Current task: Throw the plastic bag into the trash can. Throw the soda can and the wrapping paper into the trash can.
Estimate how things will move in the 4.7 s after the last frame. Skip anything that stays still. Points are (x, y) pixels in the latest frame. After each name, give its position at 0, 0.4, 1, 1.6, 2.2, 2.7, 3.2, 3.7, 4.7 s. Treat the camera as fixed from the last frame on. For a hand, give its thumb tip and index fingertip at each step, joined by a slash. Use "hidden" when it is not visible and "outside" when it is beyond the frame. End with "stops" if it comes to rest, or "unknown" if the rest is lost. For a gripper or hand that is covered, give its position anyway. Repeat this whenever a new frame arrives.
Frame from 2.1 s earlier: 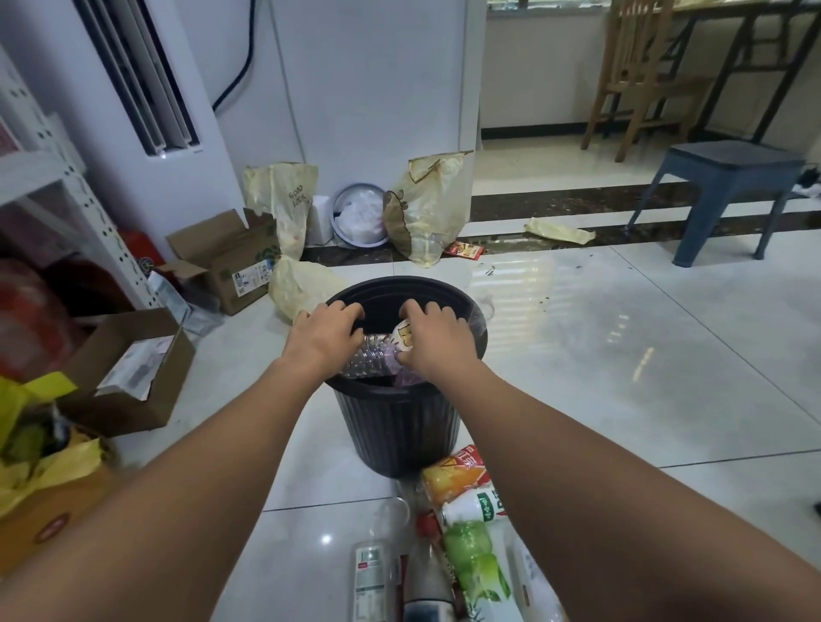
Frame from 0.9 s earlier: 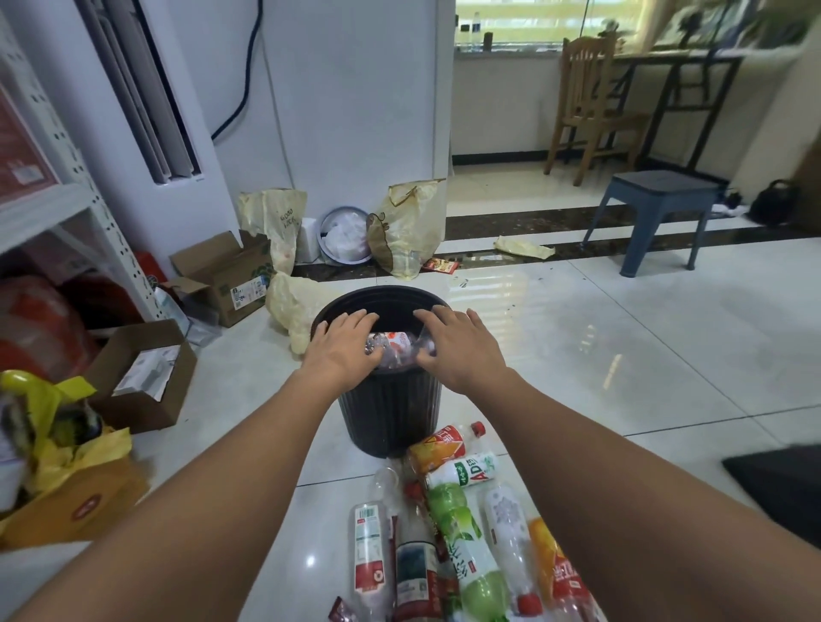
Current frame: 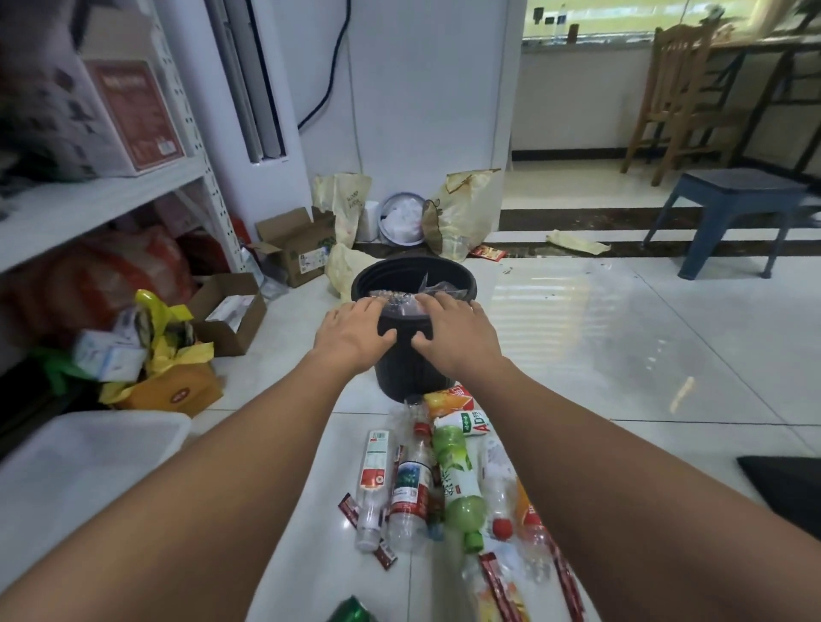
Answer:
green soda can: (350, 612) (350, 612) (350, 612) (350, 612) (350, 612) (365, 564) (402, 514) (404, 514) (410, 527)
red stick wrapper: (498, 587) (498, 587) (498, 587) (498, 587) (498, 587) (498, 587) (498, 587) (498, 587) (478, 607)
left hand: (394, 323)/(382, 292) (379, 361)/(371, 330) (375, 439)/(366, 403) (381, 574)/(371, 526) outside/(372, 588) (370, 614)/(383, 541) (403, 574)/(425, 510) (406, 573)/(425, 510) (413, 579)/(433, 512)
right hand: (414, 328)/(419, 290) (411, 365)/(420, 325) (398, 446)/(415, 400) (404, 555)/(422, 498) (400, 575)/(423, 520) (429, 593)/(443, 537) outside/(522, 597) outside/(527, 621) outside/(495, 615)

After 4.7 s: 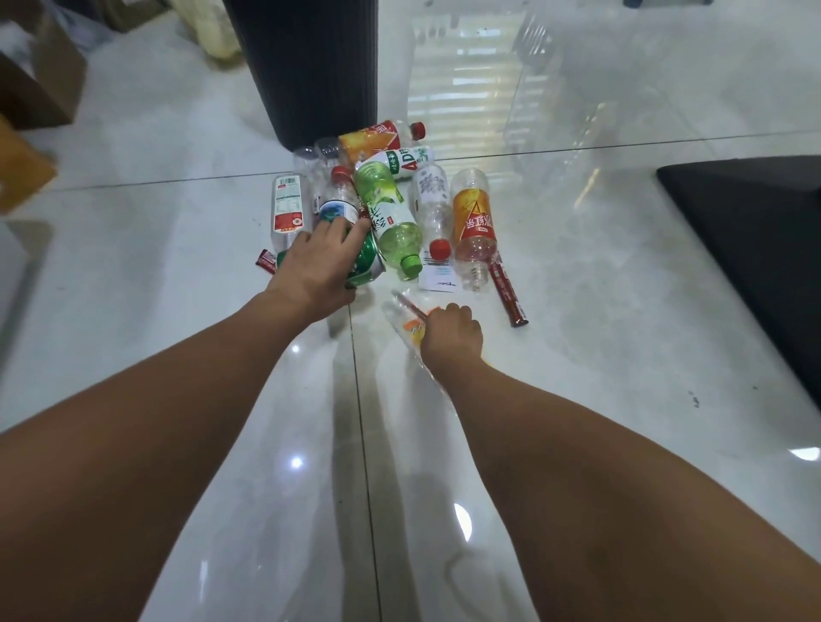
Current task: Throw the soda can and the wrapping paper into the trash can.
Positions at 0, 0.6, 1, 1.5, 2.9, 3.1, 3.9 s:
green soda can: (341, 260) (331, 219) (237, 111) outside outside outside outside
red stick wrapper: (421, 314) (404, 276) (311, 108) outside outside outside outside
left hand: (350, 289)/(363, 220) (348, 257)/(360, 177) (276, 163)/(278, 39) outside outside outside outside
right hand: (439, 332)/(438, 315) (429, 275)/(436, 264) (418, 185)/(422, 182) outside outside outside outside

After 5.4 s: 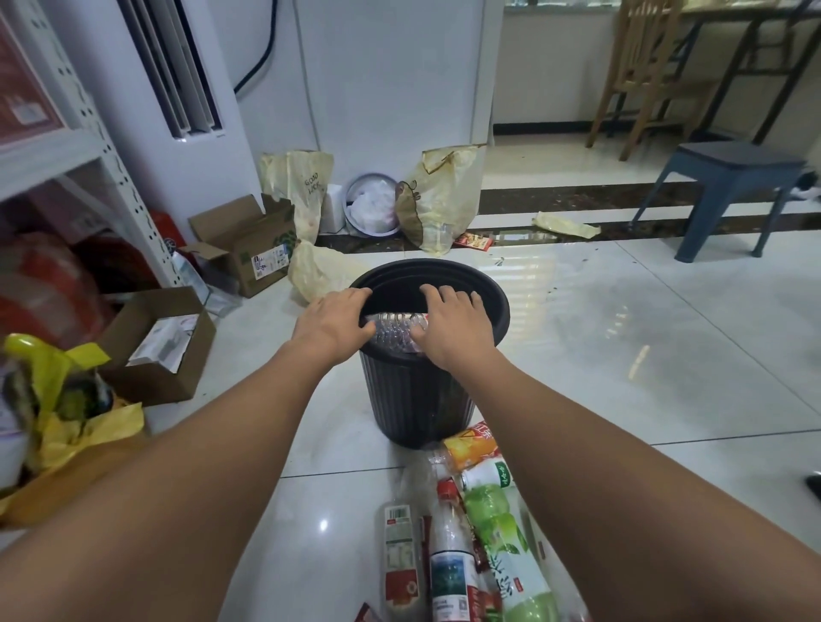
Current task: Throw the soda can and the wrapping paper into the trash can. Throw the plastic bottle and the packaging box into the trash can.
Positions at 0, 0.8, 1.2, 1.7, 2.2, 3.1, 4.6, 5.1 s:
clear packaging with yellow label: outside outside outside outside outside outside outside (456, 590)
left hand: (375, 315)/(370, 282) (447, 407)/(428, 353) (477, 495)/(443, 425) (471, 596)/(464, 509) outside/(512, 599) outside outside outside
right hand: (414, 318)/(425, 280) (497, 400)/(500, 338) (533, 492)/(523, 421) (556, 592)/(539, 494) outside/(581, 590) outside outside outside

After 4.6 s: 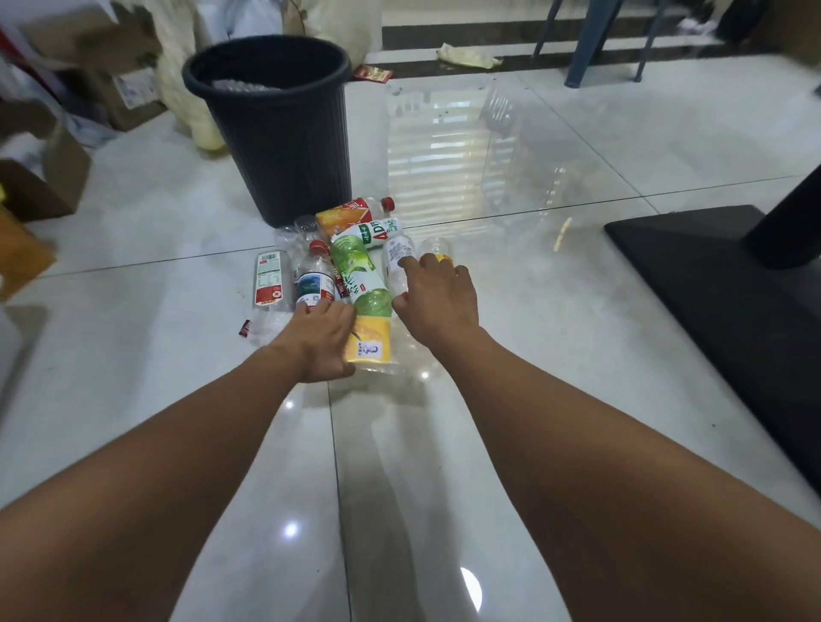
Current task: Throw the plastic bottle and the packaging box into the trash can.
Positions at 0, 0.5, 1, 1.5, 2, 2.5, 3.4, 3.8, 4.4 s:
clear packaging with yellow label: (357, 340) (315, 294) (306, 266) (302, 226) (319, 252) (340, 261) (363, 260) (353, 248) (374, 167)
capless bottle with orange label: (439, 255) (439, 255) (439, 255) (439, 255) (439, 255) (439, 255) (430, 279) (430, 260) (467, 143)
left hand: (358, 363)/(352, 312) (312, 320)/(281, 273) (288, 288)/(262, 242) (298, 238)/(265, 205) (329, 267)/(292, 234) (343, 271)/(318, 224) (364, 271)/(347, 221) (355, 258)/(336, 213) (386, 172)/(360, 97)
right hand: (402, 288)/(406, 259) (397, 274)/(401, 241) (345, 239)/(355, 204) (372, 187)/(385, 159) (421, 231)/(441, 216) (416, 266)/(451, 258) (439, 306)/(464, 286) (426, 296)/(453, 276) (422, 198)/(429, 183)

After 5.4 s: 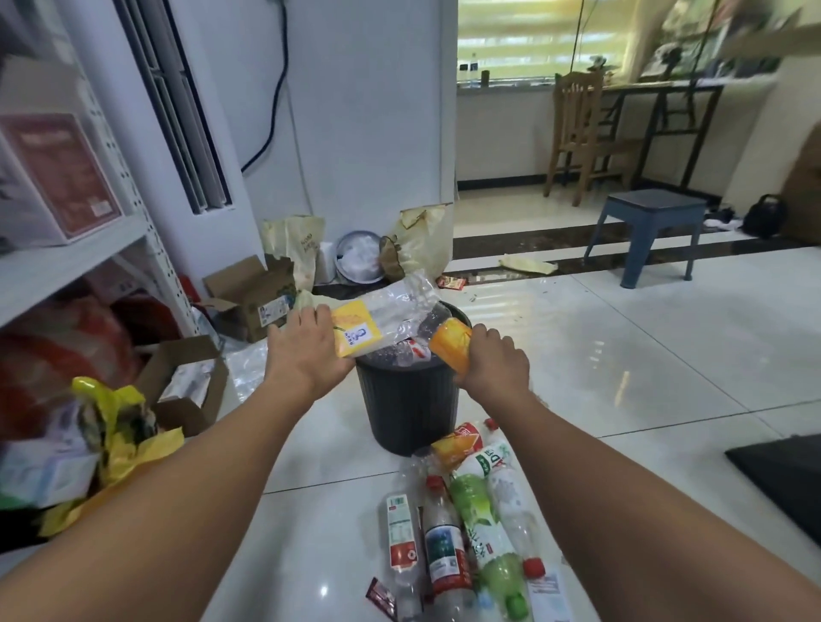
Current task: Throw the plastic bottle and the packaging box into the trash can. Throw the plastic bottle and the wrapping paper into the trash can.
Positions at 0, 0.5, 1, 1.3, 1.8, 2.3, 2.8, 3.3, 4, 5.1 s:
clear packaging with yellow label: (344, 331) (358, 322) (368, 343) (391, 339) (403, 349) (388, 344) stops
capless bottle with orange label: (464, 351) (487, 310) (477, 315) (474, 303) (485, 309) (469, 314) (421, 318) (398, 325) (401, 325) (424, 345)
left hand: (354, 350)/(323, 309) (375, 335)/(333, 302) (374, 355)/(354, 329) (406, 349)/(383, 321) (426, 349)/(403, 314) (366, 330)/(367, 313) (346, 331)/(345, 313) (338, 325)/(337, 306) (329, 327)/(327, 310) (459, 389)/(455, 369)
right hand: (453, 375)/(474, 334) (464, 344)/(487, 310) (462, 341)/(486, 314) (465, 329)/(485, 303) (473, 333)/(493, 305) (460, 337)/(477, 307) (412, 339)/(427, 305) (394, 343)/(399, 309) (393, 346)/(416, 302) (499, 392)/(509, 372)

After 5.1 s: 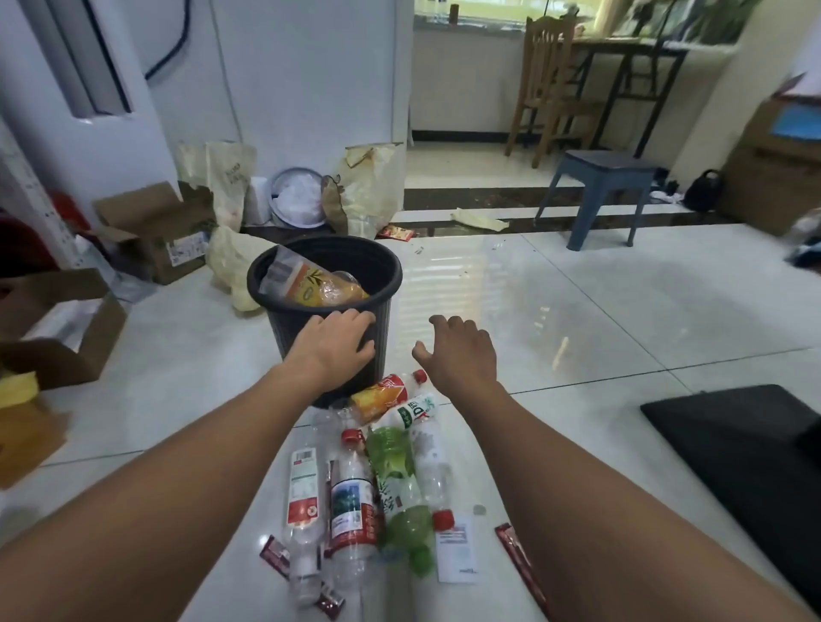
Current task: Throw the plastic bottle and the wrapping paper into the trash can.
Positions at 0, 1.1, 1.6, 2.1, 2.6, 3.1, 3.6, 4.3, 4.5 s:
red stick wrapper: (521, 566) (521, 566) (521, 566) (543, 571) (455, 480) (359, 421) (364, 403) (352, 409) (353, 409)
clear bottle with white label and red cap: (432, 468) (432, 468) (432, 468) (432, 468) (432, 468) (432, 468) (432, 468) (422, 458) (420, 455)
left hand: (375, 333)/(374, 311) (506, 500)/(505, 474) (535, 566)/(539, 553) (539, 565)/(552, 561) (459, 476)/(457, 466) (380, 413)/(369, 414) (378, 403)/(366, 401) (367, 409)/(354, 402) (367, 410)/(354, 402)
right hand: (420, 337)/(435, 317) (517, 438)/(526, 416) (521, 434)/(529, 414) (521, 428)/(530, 406) (503, 411)/(512, 389) (453, 432)/(470, 410) (425, 451)/(445, 429) (411, 465)/(438, 445) (412, 466)/(435, 444)

